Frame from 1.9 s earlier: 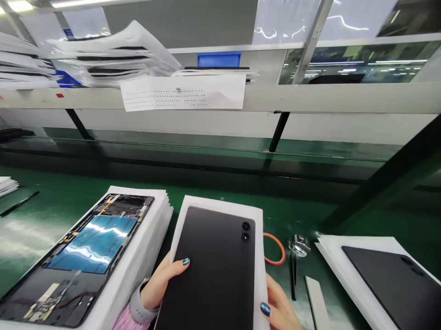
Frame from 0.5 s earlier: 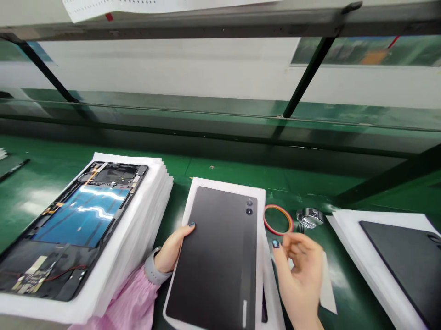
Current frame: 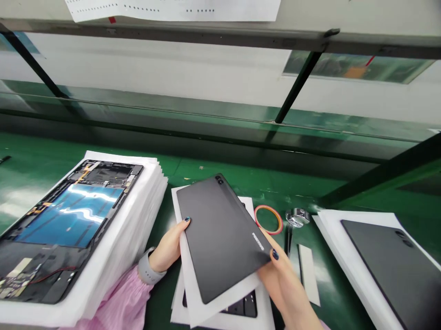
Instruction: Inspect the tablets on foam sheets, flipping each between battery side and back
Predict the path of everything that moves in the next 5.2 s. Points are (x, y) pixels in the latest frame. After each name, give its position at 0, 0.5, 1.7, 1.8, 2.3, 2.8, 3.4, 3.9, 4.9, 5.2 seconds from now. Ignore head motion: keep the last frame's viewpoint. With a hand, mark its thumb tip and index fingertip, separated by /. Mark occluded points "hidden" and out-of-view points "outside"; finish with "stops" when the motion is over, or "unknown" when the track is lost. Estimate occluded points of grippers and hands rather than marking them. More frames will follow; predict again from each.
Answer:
black tablet shell: (220, 235) hidden (209, 227) (209, 227) (215, 230) (217, 248) (223, 259) (227, 259) (231, 256) (227, 257)
white foam sheet: (215, 251) (199, 244) (196, 232) (196, 232) (200, 236) (205, 245) (214, 250) (222, 252) (228, 250) (224, 254)
left hand: (193, 219)/(200, 217) (181, 212)/(204, 214) (186, 224)/(192, 222) (186, 223)/(192, 221) (183, 224)/(187, 228) (184, 214)/(200, 217) (191, 222)/(212, 225) (192, 227)/(216, 230) (197, 236)/(218, 242) (196, 232)/(214, 236)

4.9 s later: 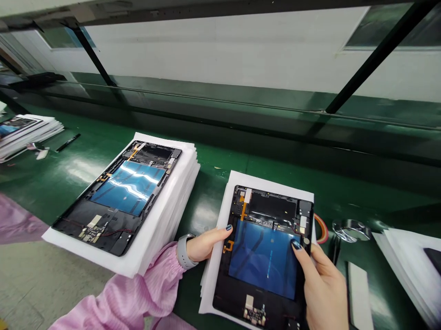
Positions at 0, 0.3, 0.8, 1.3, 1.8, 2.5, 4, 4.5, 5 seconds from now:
black tablet shell: (265, 255) (262, 255) (261, 254) (260, 254) (257, 253) (255, 247) (252, 241) stops
white foam sheet: (262, 247) (258, 251) (255, 250) (259, 251) (256, 250) (255, 247) (251, 240) stops
left hand: (232, 227)/(252, 237) (232, 223)/(248, 230) (229, 219)/(246, 226) (228, 220)/(246, 228) (228, 218)/(244, 221) (230, 212)/(229, 220) (225, 219)/(226, 205) (222, 217)/(225, 208) (225, 217)/(228, 213)
right hand: (291, 241)/(294, 230) (296, 240)/(302, 227) (302, 240)/(297, 228) (305, 242)/(300, 228) (301, 241)/(296, 229) (292, 234)/(291, 222) unknown

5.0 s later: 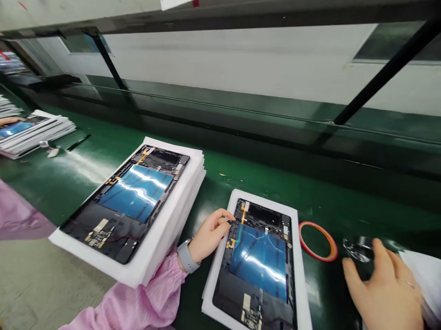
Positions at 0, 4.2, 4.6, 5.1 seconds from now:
black tablet shell: hidden (292, 233) (260, 244) (272, 270)
white foam sheet: hidden (286, 254) (259, 243) (260, 264)
left hand: (231, 227)/(233, 222) (219, 218)/(249, 225) (227, 227)/(233, 229) (230, 233)/(233, 240)
right hand: (347, 251)/(377, 235) (315, 273)/(301, 244) (321, 260)/(319, 233) (305, 280)/(289, 268)

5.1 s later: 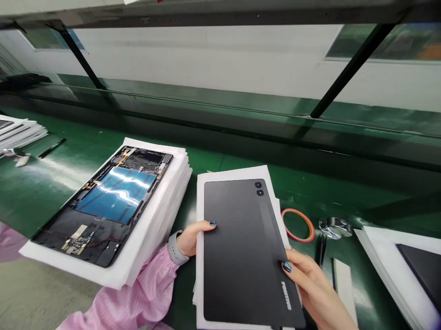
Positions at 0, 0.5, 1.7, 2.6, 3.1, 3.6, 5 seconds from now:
black tablet shell: (248, 252) (251, 250) (250, 250) (309, 239) (329, 307) (254, 257) (240, 270)
white foam sheet: (241, 249) (243, 253) (248, 254) (317, 225) (318, 279) (260, 252) (245, 266)
left hand: (216, 226)/(219, 233) (221, 225)/(225, 229) (222, 231)/(231, 225) (261, 291)/(267, 249) (258, 287)/(259, 257) (221, 238)/(222, 225) (227, 234)/(235, 225)
right hand: (282, 259)/(270, 251) (287, 249)/(281, 247) (278, 253)/(271, 235) unknown

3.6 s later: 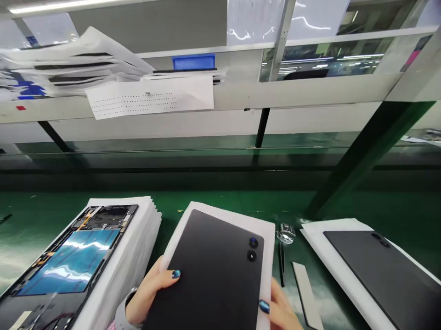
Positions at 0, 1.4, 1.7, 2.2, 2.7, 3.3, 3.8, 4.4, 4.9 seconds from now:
black tablet shell: (210, 280) (205, 302) (205, 264) (215, 247) (217, 259) (200, 253) (202, 251) (202, 251) (210, 261)
white foam sheet: (215, 273) (210, 297) (206, 267) (203, 264) (190, 281) (194, 256) (195, 253) (197, 252) (209, 266)
left hand: (180, 270)/(184, 259) (190, 267)/(200, 257) (182, 243)/(189, 243) (187, 242)/(195, 238) (175, 239)/(195, 244) (182, 245)/(195, 247) (182, 244)/(197, 247) (181, 244)/(194, 246) (177, 239)/(197, 240)
right hand: (260, 295)/(246, 272) (257, 249)/(254, 251) (253, 258)/(255, 255) (246, 268)/(239, 245) (238, 297)/(219, 286) (224, 304)/(213, 303) (221, 298)/(211, 296) (220, 301)/(215, 295) (243, 263)/(243, 264)

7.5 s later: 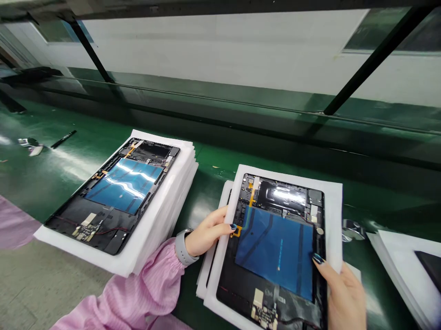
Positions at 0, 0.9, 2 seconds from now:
black tablet shell: (276, 249) (281, 253) (261, 250)
white foam sheet: (278, 247) (285, 250) (265, 248)
left hand: (238, 227)/(247, 215) (240, 228)/(251, 215) (227, 206)/(235, 203)
right hand: (307, 253)/(313, 260) (314, 261)/(318, 261) (300, 251)/(289, 243)

